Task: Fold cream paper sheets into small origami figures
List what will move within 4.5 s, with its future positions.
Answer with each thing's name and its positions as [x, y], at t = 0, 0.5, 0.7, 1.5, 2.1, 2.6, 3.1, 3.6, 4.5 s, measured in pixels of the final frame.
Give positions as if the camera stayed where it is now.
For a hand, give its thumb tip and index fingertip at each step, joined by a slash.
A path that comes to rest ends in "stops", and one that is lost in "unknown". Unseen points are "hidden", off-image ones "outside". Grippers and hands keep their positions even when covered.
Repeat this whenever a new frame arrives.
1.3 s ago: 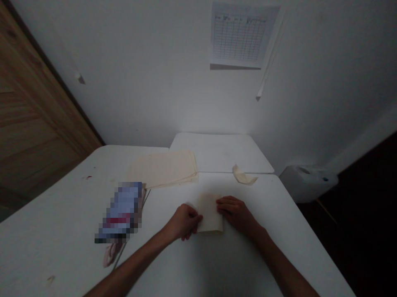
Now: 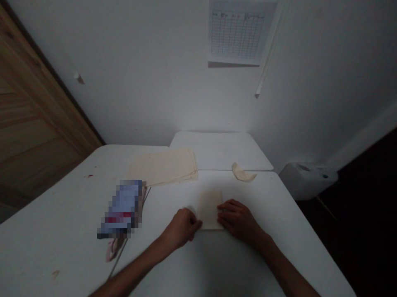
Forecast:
left hand: [202, 221]/[194, 238] [199, 226]/[208, 227] [198, 225]/[208, 226] [203, 229]/[209, 228] [204, 228]/[208, 229] [205, 226]/[207, 228] [200, 226]/[204, 226] [194, 238]/[208, 227] [211, 257]/[218, 233]
right hand: [220, 220]/[220, 221] [222, 218]/[216, 216] [223, 219]/[217, 217] [227, 236]/[221, 227] [232, 229]/[232, 235] [220, 212]/[217, 215] [224, 222]/[218, 213] stops

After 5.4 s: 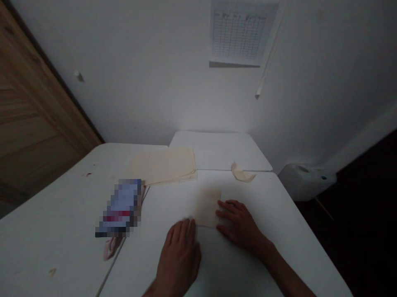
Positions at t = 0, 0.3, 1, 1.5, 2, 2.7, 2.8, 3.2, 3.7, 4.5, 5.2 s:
left hand: [195, 243]/[198, 223] [213, 258]/[219, 230] [217, 262]/[220, 228] [218, 262]/[221, 229] [218, 263]/[221, 230] [218, 263]/[218, 229] [218, 263]/[216, 230] [203, 235]/[210, 231] [215, 216]/[218, 196] [200, 218]/[203, 198] [202, 227]/[204, 217]
right hand: [221, 228]/[217, 214] [224, 223]/[216, 213] [227, 227]/[217, 224] [227, 225]/[218, 218] [225, 204]/[221, 199] [220, 212]/[219, 198] [220, 216]/[219, 197] [220, 227]/[220, 192] unknown

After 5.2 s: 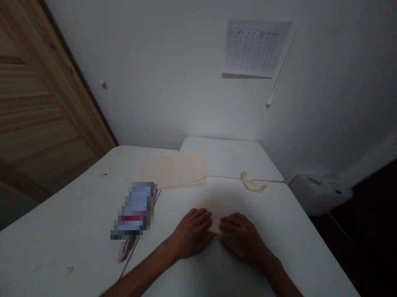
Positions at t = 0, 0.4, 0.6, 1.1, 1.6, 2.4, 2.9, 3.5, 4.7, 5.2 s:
folded cream paper sheet: [215, 215] [214, 215] [213, 213] [212, 214] [214, 213] [221, 210] [223, 211] [219, 216] [218, 219] [220, 220]
right hand: [225, 240]/[220, 229] [225, 235]/[220, 230] [226, 234]/[221, 230] [225, 237]/[221, 231] [227, 227]/[223, 228] [235, 216]/[243, 200] [237, 216]/[246, 200] [229, 224]/[223, 222] [229, 239]/[223, 214] [232, 240]/[226, 214]

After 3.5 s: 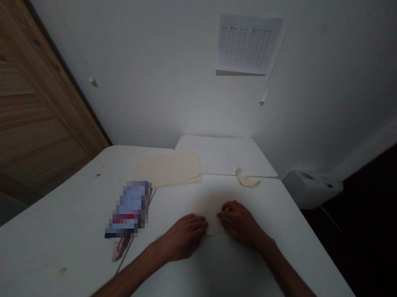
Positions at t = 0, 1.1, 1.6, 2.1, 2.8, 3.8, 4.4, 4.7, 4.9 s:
left hand: [200, 238]/[209, 237] [195, 231]/[205, 228] [193, 235]/[206, 233] [196, 233]/[212, 229] [209, 206]/[211, 208] [213, 208]/[215, 205] [211, 206]/[210, 208] stops
right hand: [223, 220]/[218, 218] [224, 234]/[218, 211] [226, 235]/[221, 210] [225, 236]/[218, 209] [224, 236]/[220, 208] stops

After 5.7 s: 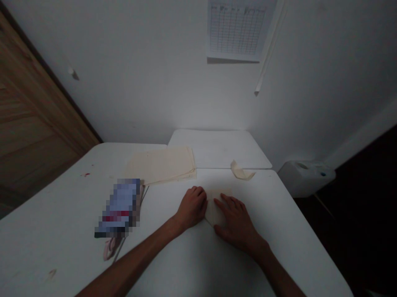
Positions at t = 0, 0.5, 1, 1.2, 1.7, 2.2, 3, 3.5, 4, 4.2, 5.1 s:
right hand: [219, 228]/[216, 202] [217, 222]/[216, 201] [216, 223]/[216, 200] [216, 224]/[213, 203] [219, 225]/[212, 227] [222, 231]/[213, 232] [222, 232]/[214, 232] [226, 231]/[215, 230] [217, 224]/[216, 226] [215, 222]/[214, 223] [216, 229]/[210, 202]

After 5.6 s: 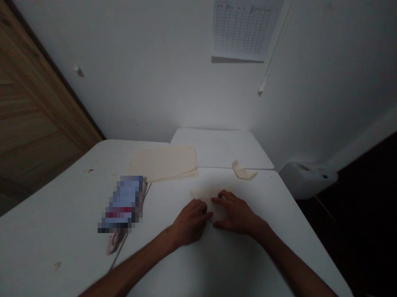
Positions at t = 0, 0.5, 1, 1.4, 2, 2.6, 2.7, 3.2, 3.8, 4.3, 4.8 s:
left hand: [204, 220]/[212, 216] [205, 229]/[213, 229] [205, 228]/[212, 224] [204, 228]/[214, 223] [205, 228]/[214, 222] [201, 225]/[209, 218] [197, 220]/[204, 214] [189, 207]/[193, 202] [199, 216]/[208, 208] [205, 220]/[213, 213] [211, 215]/[215, 209]
right hand: [217, 228]/[212, 200] [216, 226]/[212, 200] [217, 227]/[212, 200] [216, 226]/[212, 200] [217, 226]/[212, 201] [217, 227]/[212, 201] [217, 228]/[212, 201] [218, 227]/[212, 201] [217, 228]/[212, 200] [218, 225]/[214, 203] [222, 221]/[215, 207]

